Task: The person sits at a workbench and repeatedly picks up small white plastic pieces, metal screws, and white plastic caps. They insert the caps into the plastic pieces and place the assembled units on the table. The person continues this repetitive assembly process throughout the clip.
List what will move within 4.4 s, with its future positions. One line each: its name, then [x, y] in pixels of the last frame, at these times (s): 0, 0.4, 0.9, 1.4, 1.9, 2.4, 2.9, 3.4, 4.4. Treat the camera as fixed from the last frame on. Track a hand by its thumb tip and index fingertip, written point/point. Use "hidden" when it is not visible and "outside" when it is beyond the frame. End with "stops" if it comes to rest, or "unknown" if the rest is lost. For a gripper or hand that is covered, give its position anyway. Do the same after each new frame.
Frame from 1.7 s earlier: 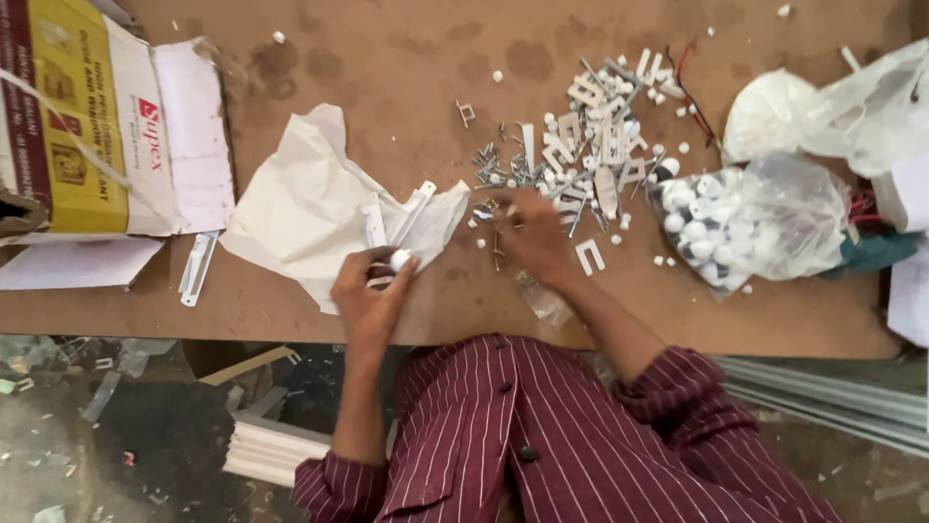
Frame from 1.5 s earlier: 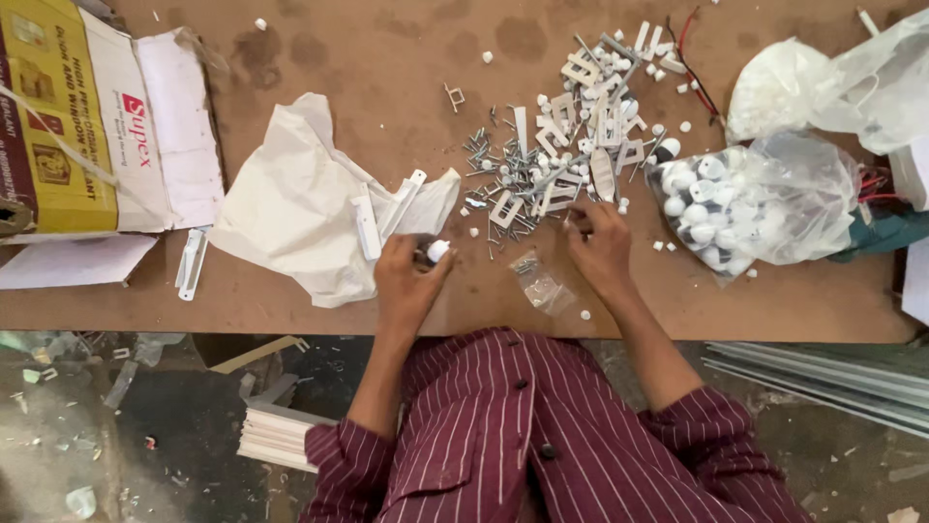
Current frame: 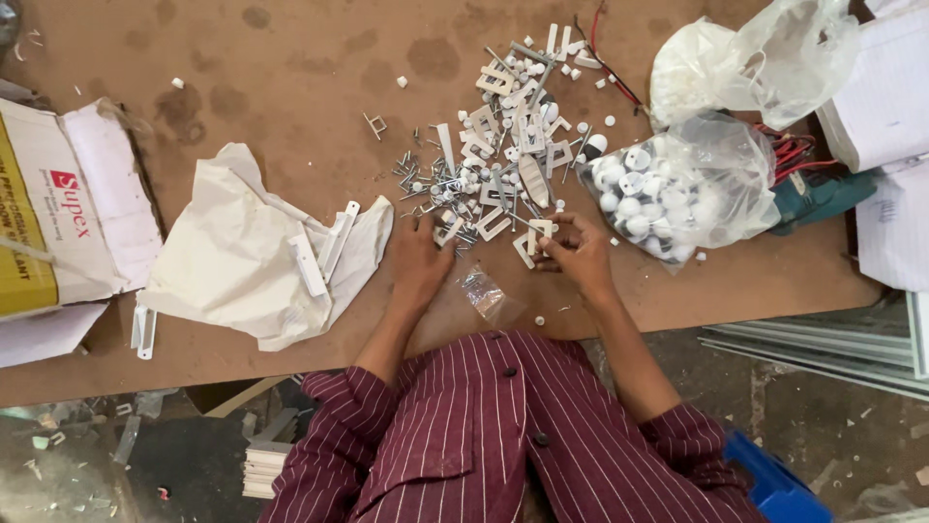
stack of white plastic spacers: [449, 231] [462, 223] [453, 225] [434, 210] [481, 273] [464, 296] [470, 300] [473, 300] [443, 312]
white U-shaped plastic spacer: [528, 247] [500, 244] [490, 246] [521, 247] stops
left hand: [455, 244]/[439, 222] [479, 230]/[475, 219] [476, 223]/[471, 227] [443, 207]/[442, 196] [479, 237]/[488, 254] [454, 250]/[489, 285] [458, 260]/[500, 275] [494, 305]/[500, 301] [462, 280]/[456, 296]
right hand: [543, 241]/[548, 222] [506, 249]/[511, 225] [499, 245]/[501, 226] [549, 230]/[553, 206] [496, 273]/[486, 261] [476, 292]/[466, 282] [472, 286]/[472, 248] [493, 302]/[475, 275] [527, 249]/[540, 210]

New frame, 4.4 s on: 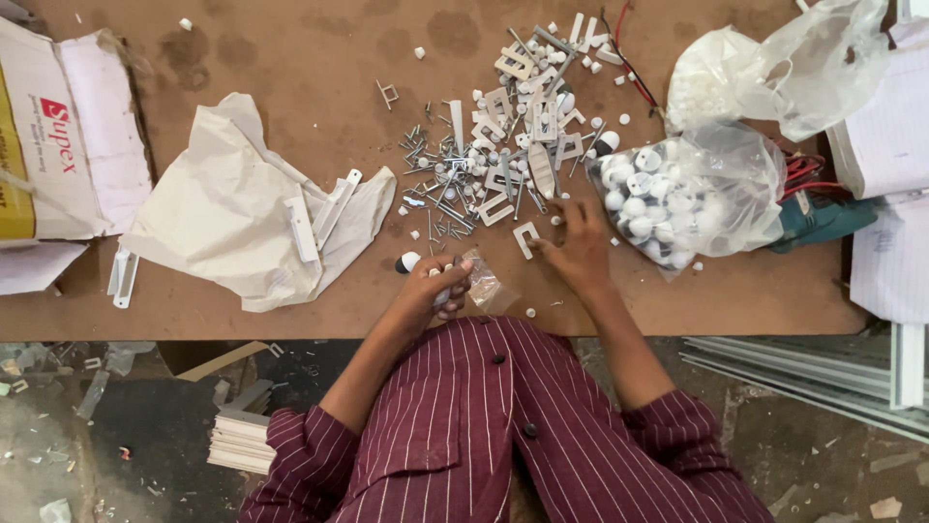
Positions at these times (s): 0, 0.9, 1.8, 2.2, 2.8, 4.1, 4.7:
stack of white plastic spacers: [443, 295] [445, 269] [420, 256] [413, 247] [441, 269] [413, 271] [438, 272]
white U-shaped plastic spacer: [527, 240] [451, 271] hidden hidden hidden hidden hidden
left hand: [466, 265]/[458, 281] [449, 231]/[477, 247] [411, 218]/[420, 240] [387, 213]/[412, 262] [416, 224]/[452, 263] [420, 232]/[428, 252] [431, 225]/[461, 252]
right hand: [533, 244]/[551, 207] [478, 256]/[479, 242] [476, 233]/[476, 230] [488, 236]/[492, 201] [480, 249]/[476, 245] [502, 192]/[503, 154] [461, 260]/[440, 249]

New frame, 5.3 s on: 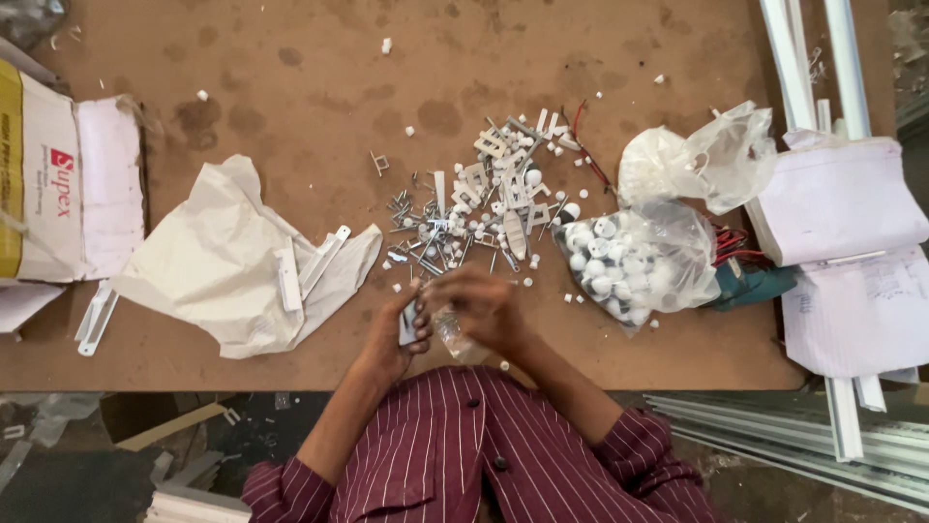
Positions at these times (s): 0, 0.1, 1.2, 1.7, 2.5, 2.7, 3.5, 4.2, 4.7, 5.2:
stack of white plastic spacers: [408, 323] [404, 321] [408, 316] [414, 280] [387, 306] [384, 311] [377, 319] [375, 323] [417, 308] [410, 305]
left hand: [415, 280]/[417, 306] [410, 284]/[409, 309] [411, 278]/[413, 301] [386, 261]/[398, 263] [377, 274]/[386, 276] [373, 278]/[383, 288] [362, 274]/[376, 298] [366, 283]/[379, 303] [406, 272]/[440, 282] [409, 271]/[424, 282]
right hand: [447, 299]/[429, 295] [487, 248]/[481, 237] [511, 228]/[524, 206] [413, 301]/[422, 272] [511, 212]/[513, 206] [538, 203]/[541, 189] [553, 204]/[561, 186] [497, 243]/[507, 216] [432, 317]/[433, 276] [422, 326]/[416, 280]

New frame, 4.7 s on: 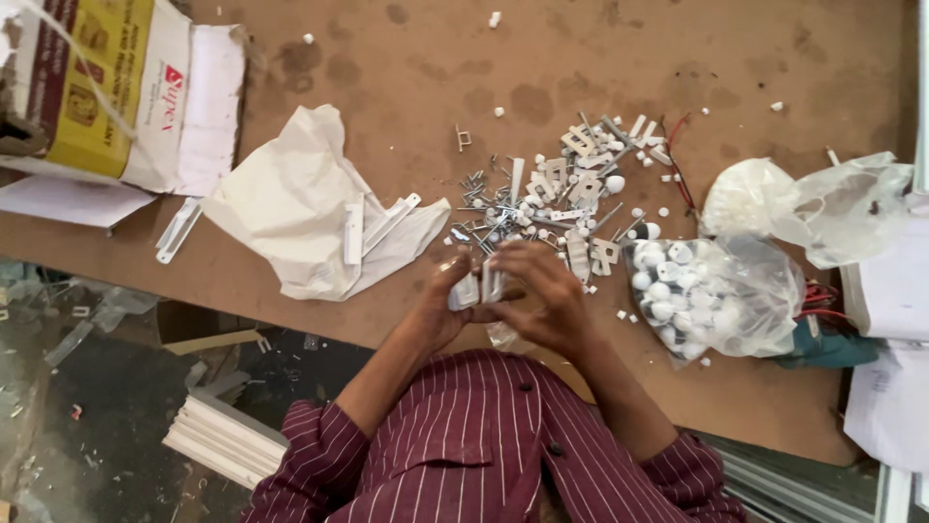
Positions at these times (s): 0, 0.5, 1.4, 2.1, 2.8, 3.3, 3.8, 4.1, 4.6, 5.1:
stack of white plastic spacers: [466, 291] [460, 286] [437, 285] [446, 283] [427, 279] [430, 294] [433, 294] [428, 292] [454, 316] [452, 311]
left hand: [462, 253]/[491, 269] [465, 253]/[476, 267] [455, 268]/[447, 262] [453, 254]/[460, 253] [435, 257]/[428, 247] [445, 267]/[441, 274] [450, 268]/[443, 279] [444, 267]/[436, 275] [459, 270]/[484, 292] [464, 271]/[480, 285]
right hand: [480, 303]/[490, 263] [467, 309]/[472, 263] [577, 177]/[579, 156] [534, 228]/[529, 221] [508, 232]/[498, 224] [525, 202]/[523, 183] [538, 212]/[537, 204] [539, 224]/[540, 219] [471, 322]/[471, 314] [467, 314]/[468, 307]

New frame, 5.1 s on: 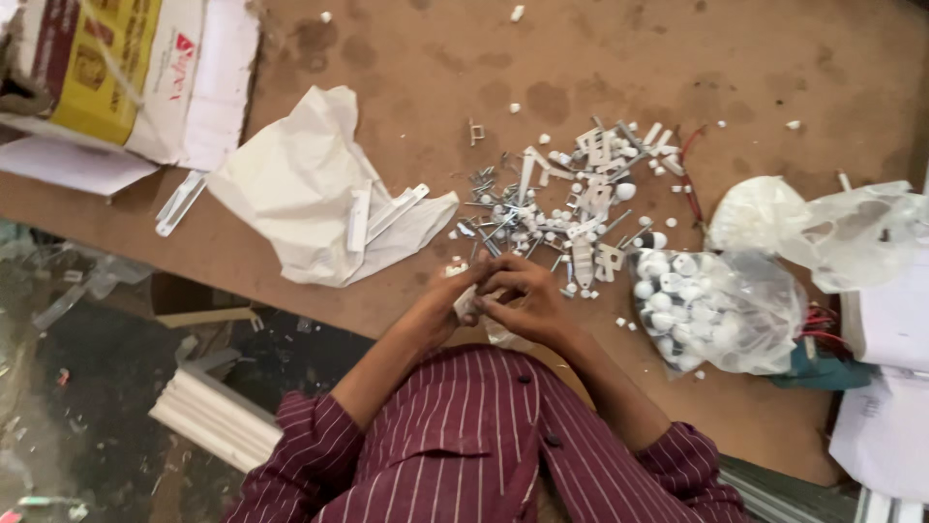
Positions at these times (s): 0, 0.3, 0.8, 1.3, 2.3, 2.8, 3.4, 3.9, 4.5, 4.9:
stack of white plastic spacers: [466, 298] [463, 293] [454, 286] [468, 299] [464, 286] [459, 277] [461, 262] [444, 262] [457, 259] [454, 254]
left hand: [482, 259]/[495, 275] [476, 246]/[492, 269] [476, 254]/[475, 265] [487, 261]/[501, 275] [482, 290]/[490, 264] [481, 282]/[477, 263] [496, 264]/[477, 249] [458, 240]/[455, 231] [475, 237]/[468, 233] [473, 235]/[467, 233]
right hand: [480, 302]/[482, 296] [478, 302]/[481, 294] [511, 292]/[511, 285] [494, 310]/[485, 297] [583, 166]/[595, 161] [581, 157]/[590, 150] [497, 271]/[497, 261] [559, 214]/[566, 204] [598, 207]/[607, 203] [636, 197]/[643, 189]

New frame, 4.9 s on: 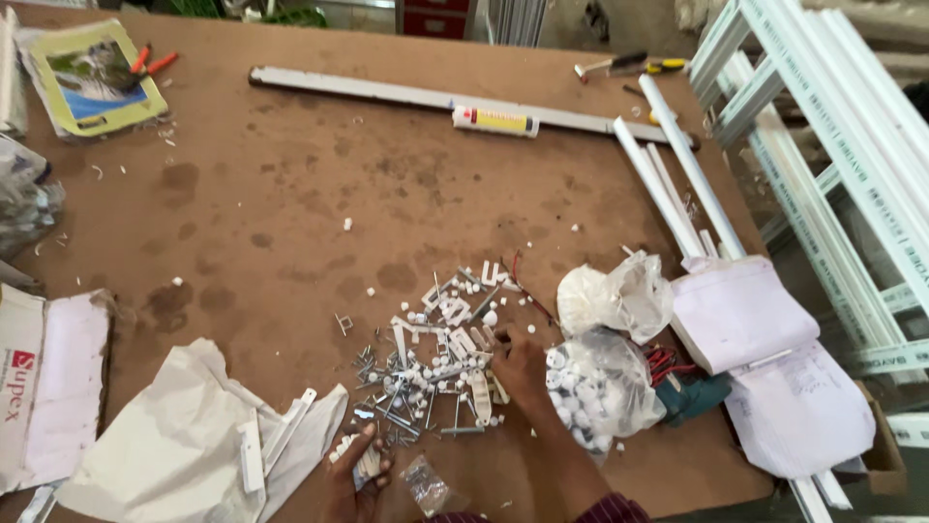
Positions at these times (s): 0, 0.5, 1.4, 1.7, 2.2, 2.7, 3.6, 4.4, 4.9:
stack of white plastic spacers: [359, 459] [367, 441] [348, 462] [335, 467] [348, 470] [359, 462] [387, 434] [371, 445] [347, 464]
left hand: [371, 433]/[365, 432] [369, 421]/[366, 418] [362, 439]/[349, 438] [349, 445]/[335, 428] [361, 450]/[353, 449] [371, 440]/[365, 435] [394, 413]/[391, 405] [393, 396]/[390, 389] [351, 432]/[349, 431]
right hand: [496, 340]/[498, 332] [435, 390]/[432, 383] [387, 437]/[387, 427] [465, 353]/[470, 343] [471, 367]/[473, 350] [470, 387]/[476, 356] [405, 440]/[410, 418] [404, 473]/[407, 457] [479, 370]/[481, 359]

